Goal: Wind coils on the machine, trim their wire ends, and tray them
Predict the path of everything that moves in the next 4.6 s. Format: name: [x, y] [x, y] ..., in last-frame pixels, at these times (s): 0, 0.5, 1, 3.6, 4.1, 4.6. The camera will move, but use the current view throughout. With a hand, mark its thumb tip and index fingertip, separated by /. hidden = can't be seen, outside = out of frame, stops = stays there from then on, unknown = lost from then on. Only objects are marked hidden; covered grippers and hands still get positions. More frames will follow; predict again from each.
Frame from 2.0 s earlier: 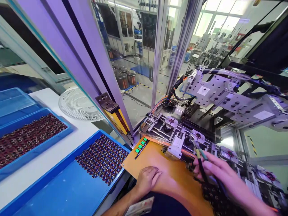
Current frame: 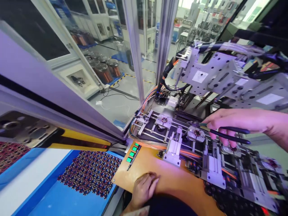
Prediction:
green-handled wire cutters: [216, 129] [262, 143] [274, 144] hidden outside outside
left hand: [156, 178]/[158, 177] [157, 178]/[159, 177] [157, 178]/[158, 177] [164, 183]/[163, 181] [161, 133]/[163, 124] [168, 126]/[169, 119]
right hand: [209, 128]/[210, 136] [214, 142]/[218, 147] [227, 140]/[226, 148] unknown

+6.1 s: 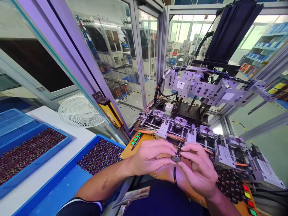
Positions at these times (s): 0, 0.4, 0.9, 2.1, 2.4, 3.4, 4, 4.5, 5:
copper-wound stator: [177, 157] [176, 156] [176, 155] [176, 152] [174, 153] [170, 157] [171, 156] [170, 155] [171, 158]
left hand: [175, 164]/[178, 157] [173, 161]/[176, 157] [173, 158]/[176, 154] [173, 155]/[175, 153] [174, 159]/[173, 151] [172, 163]/[173, 154] [172, 162]/[173, 154] [171, 160]/[173, 153] [170, 162]/[173, 155]
right hand: [181, 159]/[181, 155] [183, 157]/[179, 159] [181, 155]/[178, 155] [179, 153]/[177, 151] [177, 155]/[177, 153] [172, 157]/[172, 157] [176, 156]/[171, 157] [177, 157]/[170, 158] [174, 158]/[171, 157]

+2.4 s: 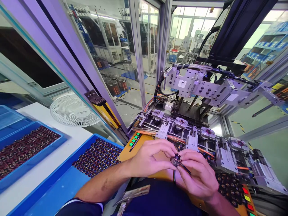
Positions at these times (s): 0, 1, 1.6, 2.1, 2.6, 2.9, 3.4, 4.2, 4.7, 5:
copper-wound stator: [176, 160] [171, 164] [172, 162] [171, 162] [172, 165] [172, 165] [171, 163] [172, 164] stops
left hand: [178, 170]/[176, 161] [175, 174]/[176, 163] [175, 172]/[177, 164] [174, 170]/[176, 162] [173, 173]/[176, 165] [173, 172]/[175, 164] [173, 170]/[175, 163] [173, 173]/[174, 165] stops
right hand: [180, 164]/[181, 164] [175, 166]/[175, 167] [179, 165]/[174, 168] [181, 166]/[173, 168] [177, 167]/[174, 167] [176, 166]/[174, 170] [180, 166]/[173, 168] [177, 167]/[174, 167] [177, 168]/[174, 171] [179, 168]/[174, 171]

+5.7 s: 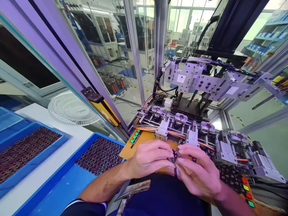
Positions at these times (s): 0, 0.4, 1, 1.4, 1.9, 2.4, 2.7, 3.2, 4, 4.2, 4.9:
left hand: [173, 166]/[174, 158] [172, 168]/[173, 159] [171, 167]/[172, 158] [170, 166]/[172, 159] [169, 164]/[172, 158] [176, 168]/[172, 158] [177, 171]/[173, 160] [175, 172]/[173, 161] [166, 155]/[172, 159] [167, 153]/[172, 158] [172, 162]/[175, 160]
right hand: [181, 162]/[178, 161] [181, 164]/[174, 163] [180, 165]/[172, 163] [179, 165]/[171, 162] [180, 164]/[171, 162] [178, 160]/[181, 159] [179, 163]/[178, 161] [179, 164]/[178, 163] [184, 160]/[190, 154] [185, 161]/[190, 156] [180, 159]/[181, 157]

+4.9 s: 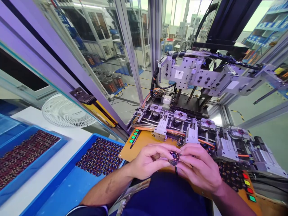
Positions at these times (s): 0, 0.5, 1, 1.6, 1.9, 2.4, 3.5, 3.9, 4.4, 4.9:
copper-wound stator: [174, 158] [173, 161] [173, 160] [168, 156] [145, 143] stops
copper-wound stator: [180, 115] [180, 115] [180, 115] [180, 115] [180, 115] [180, 115] [181, 114] [181, 114] [142, 152] [144, 149]
copper-wound stator: [208, 123] [208, 123] [208, 123] [208, 123] [208, 123] [208, 123] [207, 120] [176, 162] [154, 156] [149, 147]
left hand: [170, 165]/[174, 163] [174, 172]/[174, 166] [173, 170]/[172, 166] [168, 165]/[162, 159] [149, 145]/[148, 145] [166, 127]/[165, 123] [180, 119]/[181, 117] [183, 115]/[183, 113] [144, 154]/[143, 157] [152, 152]/[149, 141]
right hand: [180, 161]/[180, 160] [178, 166]/[177, 165] [180, 163]/[177, 164] [180, 164]/[182, 162] [195, 169]/[194, 167] [224, 142]/[221, 138] [209, 125]/[210, 126] [176, 166]/[177, 167] [155, 158]/[153, 160] [239, 139]/[237, 134]

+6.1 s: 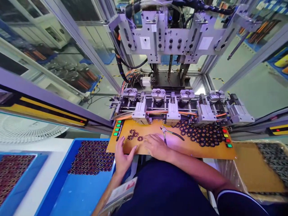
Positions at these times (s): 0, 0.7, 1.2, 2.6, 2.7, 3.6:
unwound black stator core: hidden [184, 134] [155, 149] [127, 89] stops
left hand: [135, 145]/[126, 137] [136, 143]/[134, 137] [157, 155]/[159, 143] [133, 137]/[126, 130] stops
right hand: [147, 145]/[146, 144] [182, 134]/[182, 136] [160, 154]/[155, 153] [126, 91]/[128, 90] [126, 91]/[128, 90] [126, 94]/[128, 91]

